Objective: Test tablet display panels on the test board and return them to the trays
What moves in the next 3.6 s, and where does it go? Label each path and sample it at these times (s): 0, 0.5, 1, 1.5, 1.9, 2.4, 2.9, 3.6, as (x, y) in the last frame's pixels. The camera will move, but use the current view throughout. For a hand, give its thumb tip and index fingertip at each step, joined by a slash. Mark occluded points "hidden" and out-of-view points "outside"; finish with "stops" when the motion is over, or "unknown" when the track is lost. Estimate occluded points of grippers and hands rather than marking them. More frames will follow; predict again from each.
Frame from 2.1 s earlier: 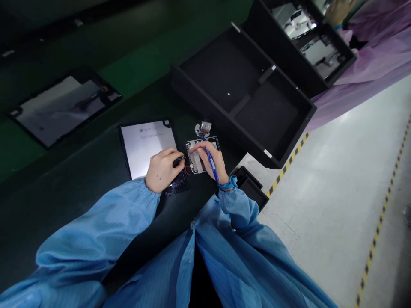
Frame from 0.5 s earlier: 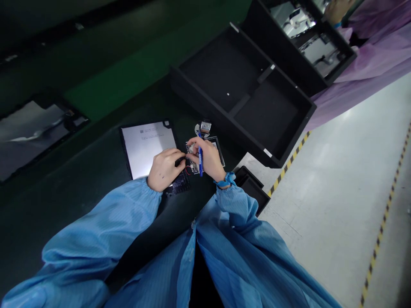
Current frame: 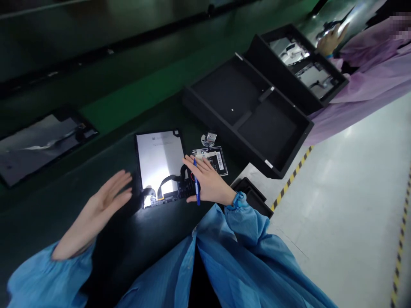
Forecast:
tablet display panel: (162, 167) (163, 166) (201, 160) (153, 169) (155, 173) (157, 172) (157, 168) (162, 166)
blue pen: (197, 183) (200, 188) (233, 174) (224, 166) (218, 164) (215, 165) (192, 177) (203, 168)
test circuit board: (211, 162) (211, 162) (208, 163) (206, 164) (205, 163) (204, 163) (191, 166) (191, 166)
left hand: (135, 190)/(129, 166) (129, 159)/(150, 163) (151, 159)/(165, 157) (124, 156)/(140, 158) (124, 160)/(137, 158) (126, 162)/(142, 161) (128, 163)/(147, 159) (129, 163)/(148, 160)
right hand: (186, 201)/(183, 159) (185, 204)/(187, 157) (212, 165)/(211, 140) (213, 155)/(210, 153) (211, 151)/(209, 155) (212, 151)/(209, 154) (178, 175)/(189, 143) (187, 152)/(190, 139)

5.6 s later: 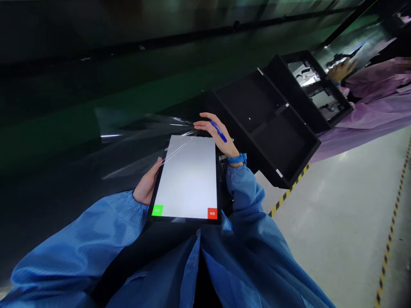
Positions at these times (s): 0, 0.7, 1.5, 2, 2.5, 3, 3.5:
tablet display panel: (187, 178) (194, 177) (184, 166) (184, 167) (178, 167) stops
blue pen: (218, 131) (216, 134) (234, 152) (196, 182) (230, 169) (227, 166) (218, 170)
left hand: (163, 159)/(180, 164) (168, 163)/(184, 162) (158, 156)/(173, 157) (161, 157)/(173, 157) (152, 161)/(164, 158) stops
right hand: (207, 125)/(200, 115) (202, 124)/(195, 125) (217, 139)/(217, 128) (184, 178)/(184, 175) (224, 158)/(220, 158) (224, 156)/(220, 155) (210, 168)/(211, 164)

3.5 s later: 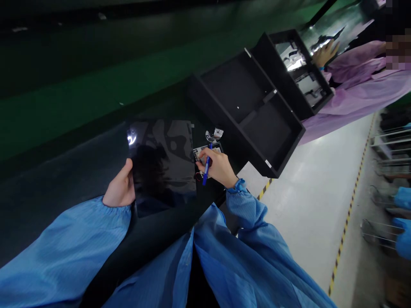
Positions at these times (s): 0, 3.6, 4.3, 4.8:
tablet display panel: hidden (273, 139) (262, 134) (263, 134)
blue pen: (207, 165) (270, 166) (268, 146) (276, 141)
test circuit board: (205, 160) (214, 166) stops
right hand: (199, 163)/(200, 159) (260, 163)/(275, 146) (269, 144)/(282, 139) (277, 142)/(287, 139)

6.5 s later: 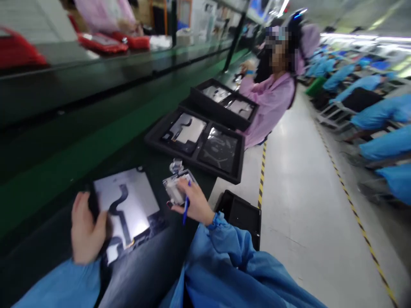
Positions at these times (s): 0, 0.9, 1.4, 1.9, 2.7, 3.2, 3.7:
tablet display panel: (127, 214) (124, 202) (124, 201) (124, 208) (126, 202) stops
blue pen: (186, 204) (154, 220) (158, 209) (147, 186) (181, 196) stops
test circuit board: (180, 188) (185, 182) (185, 182) (185, 182) (184, 188) stops
left hand: (110, 208)/(91, 188) (107, 210)/(110, 194) (108, 209)/(110, 192) (106, 200)/(113, 191) (154, 199)/(156, 194) (159, 200)/(161, 197) (160, 199)/(162, 197)
right hand: (172, 210)/(177, 184) (125, 225)/(140, 226) (128, 211)/(143, 211) (114, 188)/(127, 183) (168, 185)/(161, 185) (170, 185)/(163, 187) (168, 190)/(162, 187)

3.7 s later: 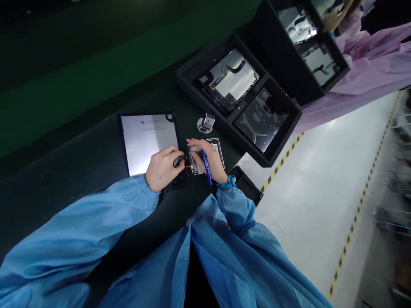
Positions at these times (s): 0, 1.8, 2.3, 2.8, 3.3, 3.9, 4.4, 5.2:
tablet display panel: (151, 148) (213, 163) (170, 157) (144, 154) (145, 151) (144, 151) (153, 156) (165, 164)
blue pen: (206, 166) (236, 163) (229, 164) (224, 165) (217, 165) (190, 167) (177, 169) (207, 147)
right hand: (194, 151)/(187, 146) (222, 150)/(222, 125) unknown

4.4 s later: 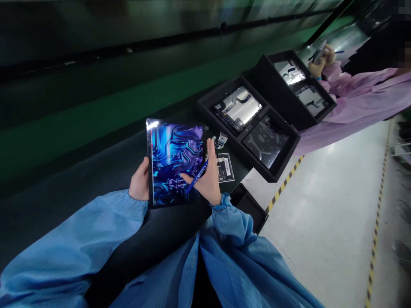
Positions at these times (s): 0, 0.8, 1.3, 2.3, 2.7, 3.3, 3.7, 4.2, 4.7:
tablet display panel: (177, 164) (183, 173) (183, 172) (185, 173) (184, 174) (184, 177) (185, 179) (187, 179) hidden
blue pen: (197, 176) (222, 160) (232, 188) (219, 159) (218, 136) (213, 140) (210, 140) (213, 139) (230, 143)
left hand: (149, 157)/(165, 157) (154, 167)/(168, 166) (154, 167)/(167, 165) unknown
right hand: (182, 170)/(212, 139) (213, 138)/(216, 145) (213, 177)/(215, 177) (202, 161)/(206, 125) (210, 127)/(202, 111) (203, 127)/(194, 121) (198, 130)/(192, 122) (200, 130)/(194, 120) (219, 128)/(220, 123)

